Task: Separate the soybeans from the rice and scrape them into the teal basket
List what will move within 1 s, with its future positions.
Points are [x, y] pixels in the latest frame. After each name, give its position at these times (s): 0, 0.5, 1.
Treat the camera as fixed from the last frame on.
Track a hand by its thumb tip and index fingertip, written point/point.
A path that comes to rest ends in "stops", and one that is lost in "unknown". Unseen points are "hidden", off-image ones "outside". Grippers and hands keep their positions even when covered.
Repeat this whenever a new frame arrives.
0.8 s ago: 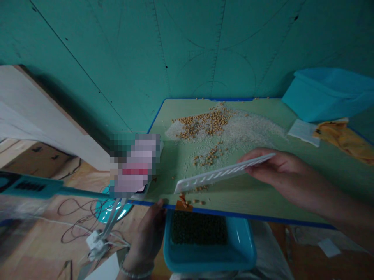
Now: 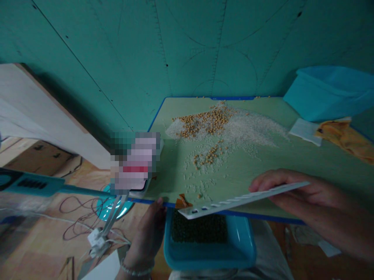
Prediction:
white slotted plastic scraper: [243, 201] [247, 225] [251, 145]
left hand: [167, 199]/[162, 203] [167, 198]/[167, 197] [163, 197]/[166, 194]
right hand: [262, 193]/[256, 195] [267, 206]/[262, 212] [264, 145]/[259, 145]

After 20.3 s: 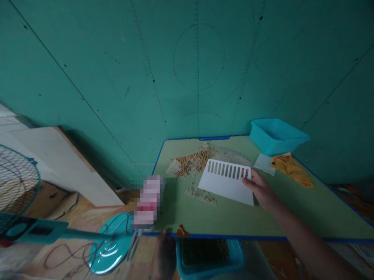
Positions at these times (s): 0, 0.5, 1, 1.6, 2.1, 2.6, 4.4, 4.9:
white slotted plastic scraper: [227, 182] [222, 188] [219, 190] [215, 200] [207, 204] [215, 214] [219, 207] [240, 189]
right hand: [238, 176]/[240, 173] [233, 181]/[233, 177] [229, 185]/[231, 182] [224, 193]/[224, 189] [218, 197]/[219, 193] [230, 203]/[228, 200] [229, 198]/[229, 196] [250, 186]/[253, 181]

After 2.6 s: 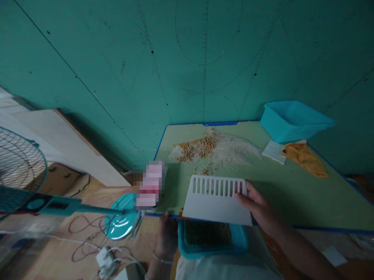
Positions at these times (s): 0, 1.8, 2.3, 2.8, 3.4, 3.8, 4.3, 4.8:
white slotted plastic scraper: [217, 200] [222, 193] [245, 177] [241, 179] [239, 181] [236, 183] [235, 183] [228, 190]
left hand: [171, 211]/[173, 208] [172, 210]/[178, 210] [173, 210]/[176, 209] [172, 210]/[175, 205] [172, 210]/[175, 208] [172, 210]/[180, 205] [171, 210]/[175, 204] [172, 210]/[176, 208]
right hand: [235, 190]/[232, 187] [233, 186]/[233, 183] [257, 174]/[261, 169] [253, 175]/[257, 169] [253, 175]/[254, 171] [250, 177]/[249, 173] [248, 177]/[249, 172] [243, 182]/[241, 180]

